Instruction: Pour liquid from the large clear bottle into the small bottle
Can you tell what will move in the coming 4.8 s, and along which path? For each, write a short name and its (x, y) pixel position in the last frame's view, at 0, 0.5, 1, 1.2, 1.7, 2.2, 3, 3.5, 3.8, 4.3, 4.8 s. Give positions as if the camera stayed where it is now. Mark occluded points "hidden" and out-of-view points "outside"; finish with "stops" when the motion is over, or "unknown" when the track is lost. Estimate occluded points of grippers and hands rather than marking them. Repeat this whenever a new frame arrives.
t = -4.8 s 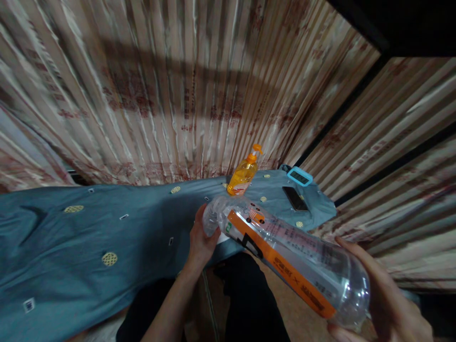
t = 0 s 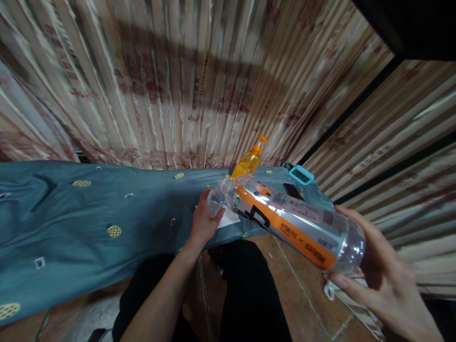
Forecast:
large clear plastic bottle with orange label: (294, 222) (293, 222) (293, 221) (294, 220) (294, 219) (294, 217) (293, 213) stops

